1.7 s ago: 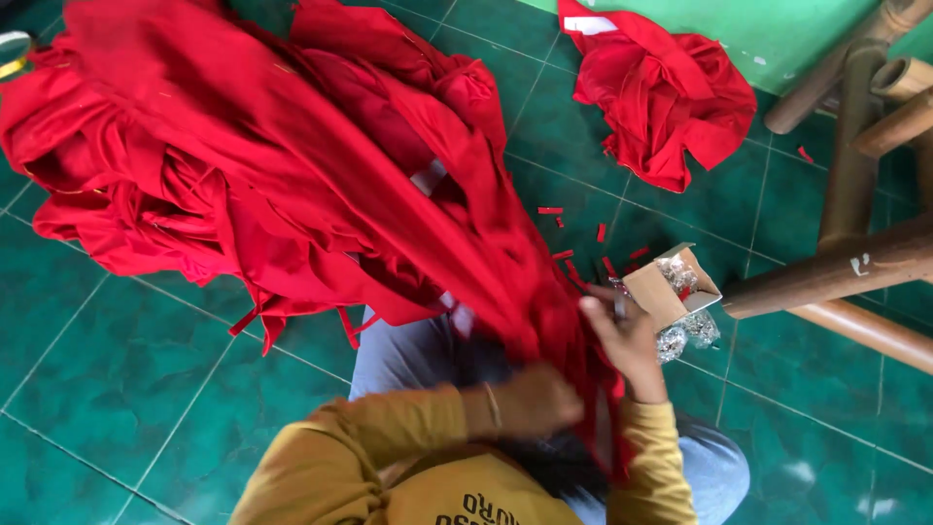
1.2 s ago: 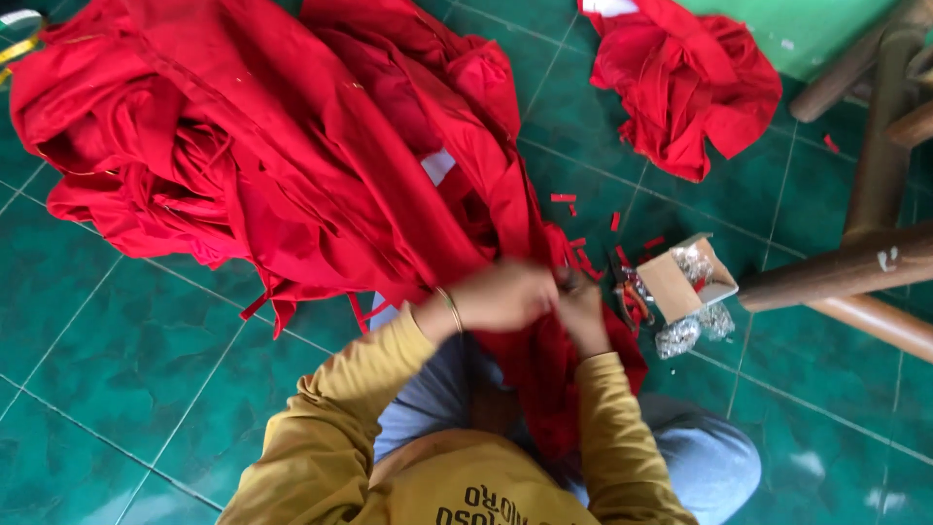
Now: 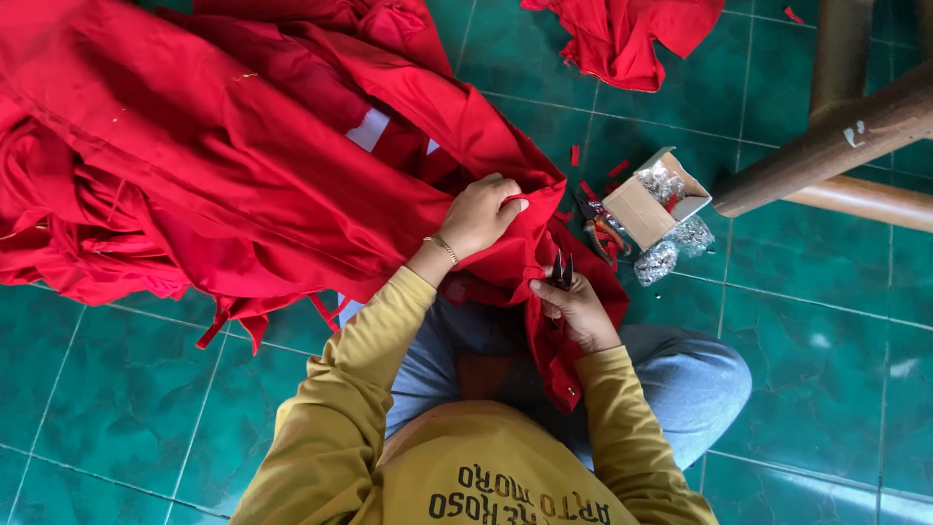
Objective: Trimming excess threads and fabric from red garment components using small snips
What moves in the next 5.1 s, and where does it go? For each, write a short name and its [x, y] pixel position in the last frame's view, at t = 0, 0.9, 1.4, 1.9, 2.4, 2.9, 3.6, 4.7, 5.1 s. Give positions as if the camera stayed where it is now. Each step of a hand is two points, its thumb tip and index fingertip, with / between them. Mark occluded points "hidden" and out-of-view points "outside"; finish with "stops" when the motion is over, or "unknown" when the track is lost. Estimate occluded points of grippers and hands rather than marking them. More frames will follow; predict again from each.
small black thread snips: [561, 274] [597, 269] [622, 266] [618, 250] [645, 297] [635, 280] [590, 294] [637, 259] [618, 254]
red garment: [394, 211] [375, 233] [386, 246] [402, 270] [405, 266] [423, 269] [421, 270] [401, 263] [391, 258]
left hand: [522, 204]/[518, 202] [510, 197]/[505, 193] [472, 229]/[507, 190] [427, 331]/[406, 344] [550, 251]/[538, 186] [571, 263]/[573, 253] [572, 284]/[571, 276] [489, 242]/[496, 240] [454, 250]/[462, 254]
right hand: [528, 285]/[533, 277] [506, 303]/[510, 309] [584, 265]/[575, 247] [589, 237]/[604, 225] [583, 275]/[610, 279] [617, 299]/[632, 261] [585, 303]/[580, 279] [597, 262]/[608, 228] [575, 250]/[587, 222]

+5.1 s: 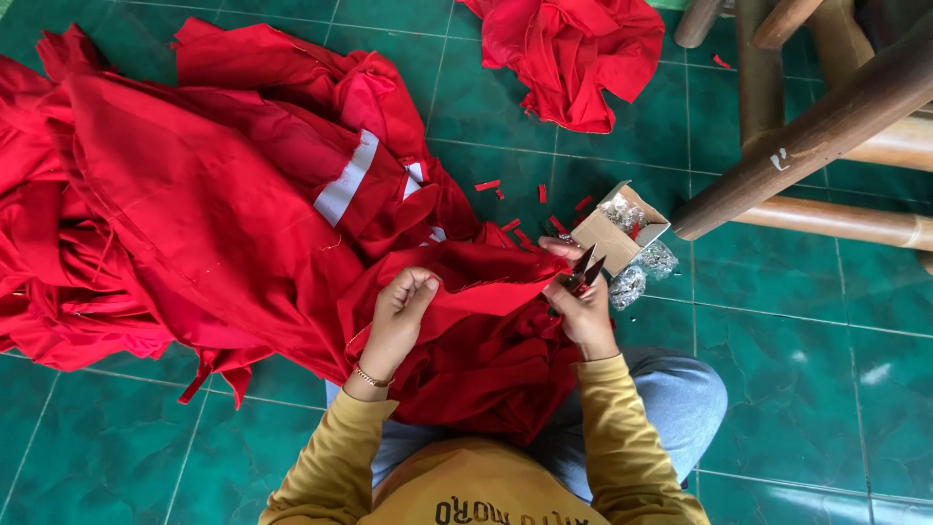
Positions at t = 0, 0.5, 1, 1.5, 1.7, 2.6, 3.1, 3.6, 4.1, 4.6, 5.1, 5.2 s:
small black thread snips: [583, 274] [552, 293] [568, 317] [581, 326] [569, 321] [548, 289] [574, 282] [613, 286] [586, 297] [551, 315] [561, 320] [558, 326]
red garment: [372, 292] [412, 306] [399, 302] [402, 303] [398, 304] [381, 332] [370, 301] [432, 301] [433, 304] [420, 304] [425, 293] [457, 339]
left hand: [432, 281]/[439, 284] [384, 252]/[385, 242] [531, 308]/[532, 303] [539, 316]/[544, 308] [540, 321]/[547, 314] [367, 192]/[340, 167] [170, 149]/[137, 153] [420, 327]/[434, 322] [496, 343]/[500, 329] [494, 301]/[505, 277] [502, 302]/[511, 258] [506, 295]/[521, 252]
right hand: [544, 273]/[552, 247] [520, 294]/[521, 287] [538, 306]/[536, 303] [557, 329]/[552, 310] [545, 326]/[540, 308] [521, 307]/[535, 291] [553, 289]/[565, 271] [585, 273]/[585, 266] [561, 289]/[560, 289] [522, 305]/[535, 300] [533, 310]/[540, 312] [535, 313]/[539, 320]

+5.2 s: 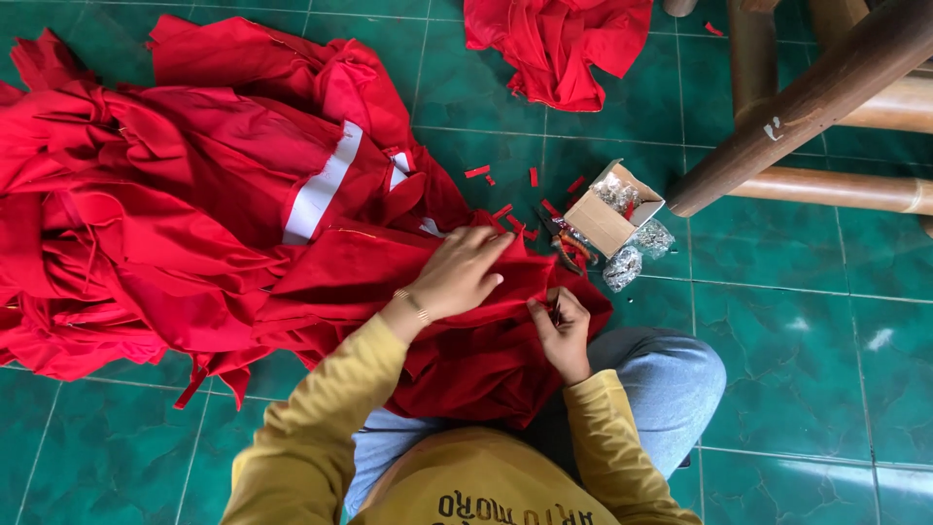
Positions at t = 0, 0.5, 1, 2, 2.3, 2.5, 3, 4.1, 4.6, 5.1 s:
small black thread snips: [554, 311] [581, 314] [585, 308] [598, 280] [601, 296] [578, 283] [565, 288] [580, 253] [600, 289] [555, 284]
red garment: [452, 328] [464, 293] [457, 294] [435, 283] [428, 283] [425, 285] [434, 285] [433, 296] stops
left hand: [500, 282]/[513, 237] [505, 189]/[498, 197] [477, 175]/[474, 186] [535, 278]/[544, 260] [519, 261]/[528, 260] [529, 267]/[534, 264] [542, 276]/[546, 273] [509, 362]/[512, 357] [542, 288]/[549, 272] [540, 272]/[546, 270]
right hand: [530, 298]/[534, 305] [558, 296]/[560, 303] [564, 292]/[562, 293] [571, 265]/[581, 243] [617, 266]/[590, 256] [573, 289]/[568, 259] [550, 298]/[560, 280] [560, 252]/[557, 236] [569, 281]/[569, 264] [554, 295]/[545, 260]

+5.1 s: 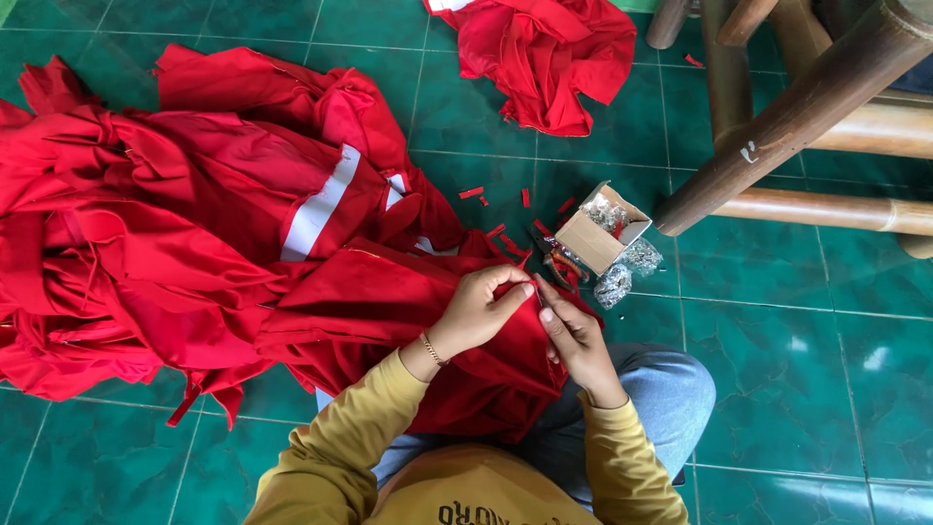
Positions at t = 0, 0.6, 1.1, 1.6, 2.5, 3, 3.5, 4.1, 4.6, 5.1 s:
small black thread snips: [544, 298] [592, 300] [478, 319] hidden hidden [644, 277] [631, 279] [604, 280] [580, 276] [522, 312]
red garment: [423, 306] [424, 322] [409, 335] [420, 336] [507, 322] [506, 132] [501, 18] [421, 79] stops
red garment with white stripes: [268, 176] [268, 176] [268, 176] [268, 176] [268, 176] [268, 176] [268, 176] [235, 184] [328, 275] [328, 276]
left hand: [530, 287]/[536, 284] [524, 367]/[524, 365] [333, 345]/[299, 264] [368, 334]/[348, 254] [451, 338]/[467, 273] outside [478, 50]/[471, 25] [347, 190]/[342, 194] [560, 394]/[554, 393] [310, 284]/[293, 271]
right hand: [543, 308]/[534, 275] [599, 278]/[590, 263] [454, 363]/[458, 279] [511, 295]/[489, 243] [604, 281]/[609, 257] [630, 263]/[631, 259] [615, 270]/[616, 263] [585, 277]/[593, 271] [561, 266]/[562, 279] [431, 348]/[448, 302]

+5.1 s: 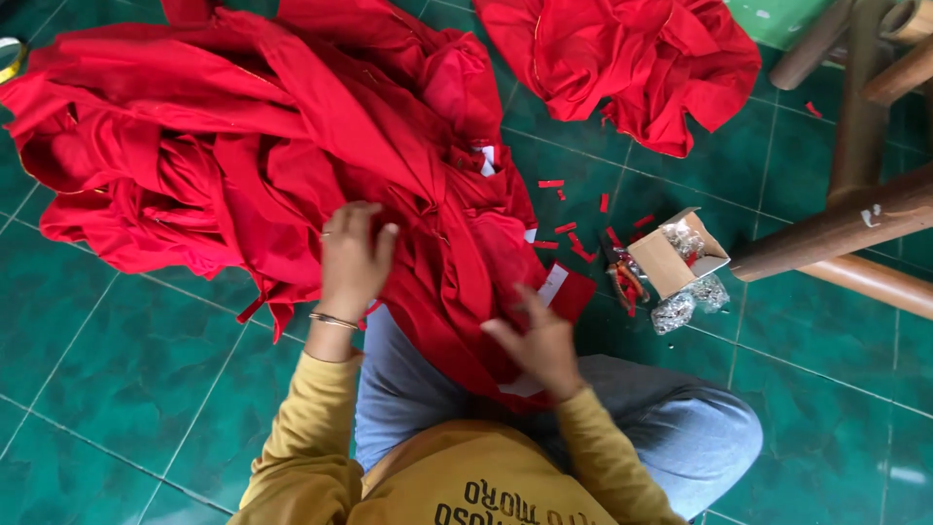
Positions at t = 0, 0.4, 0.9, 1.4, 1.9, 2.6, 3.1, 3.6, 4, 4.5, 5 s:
small black thread snips: [591, 313] [533, 330] [669, 329] [610, 309] [520, 336] [577, 311] [629, 288] [629, 296] [627, 293] [635, 289] [638, 277]
red garment with white stripes: [415, 226] [419, 233] [422, 215] [432, 226] [423, 203] [449, 224] [452, 233] [476, 230] [465, 229] stops
left hand: [401, 229]/[389, 212] [411, 143]/[378, 148] [251, 4]/[243, 15] [318, 157]/[302, 158] [509, 247]/[494, 239] [501, 315]/[490, 315] [545, 329]/[547, 276] [588, 298]/[595, 283] [552, 258]/[559, 260] [569, 230]/[571, 183] [544, 294]/[545, 282]
right hand: [492, 323]/[518, 283] [508, 325]/[506, 298] [639, 344]/[640, 315] [583, 311]/[604, 303] [526, 339]/[525, 323] [542, 245]/[551, 249] [597, 271]/[601, 295] [608, 264]/[598, 290] [605, 279]/[596, 306] [612, 272]/[608, 303] [617, 261]/[611, 287]

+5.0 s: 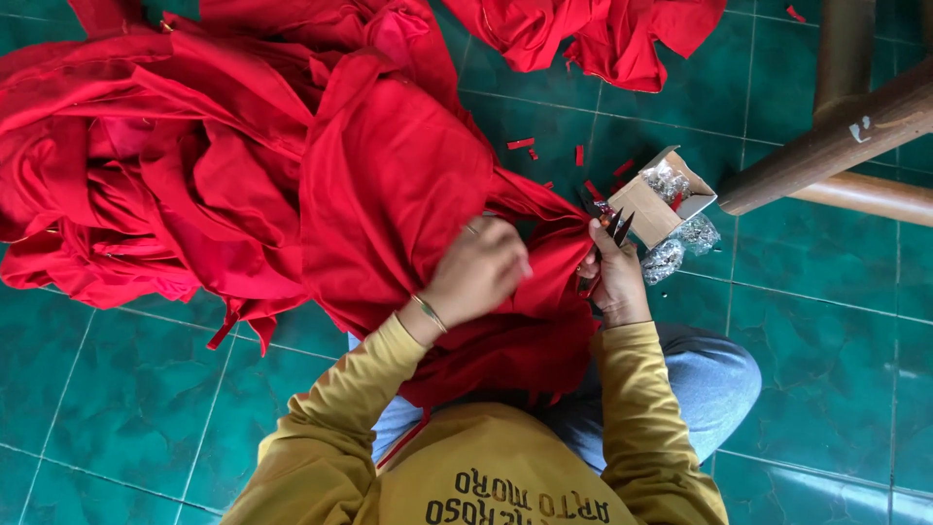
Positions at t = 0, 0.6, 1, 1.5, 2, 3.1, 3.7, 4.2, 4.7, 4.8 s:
small black thread snips: [617, 233] [609, 236] [589, 247] [562, 261] [542, 333] [587, 270] [598, 288] [566, 283] stops
red garment with white stripes: [408, 219] [408, 220] [432, 225] [483, 218] [490, 211] [516, 185] [517, 197] [516, 190] stops
left hand: [519, 268]/[518, 256] [507, 232]/[498, 237] [439, 212]/[429, 207] [426, 252]/[415, 220] [414, 185]/[418, 160] [559, 260]/[556, 244] [557, 258]/[556, 259] [566, 258]/[566, 253] stops
right hand: [593, 220]/[590, 248] [589, 224]/[590, 236] [481, 289]/[487, 257] [536, 268]/[533, 256] [518, 340]/[523, 334] [540, 272]/[545, 273] [563, 287]/[586, 247] [568, 297]/[571, 271] stops

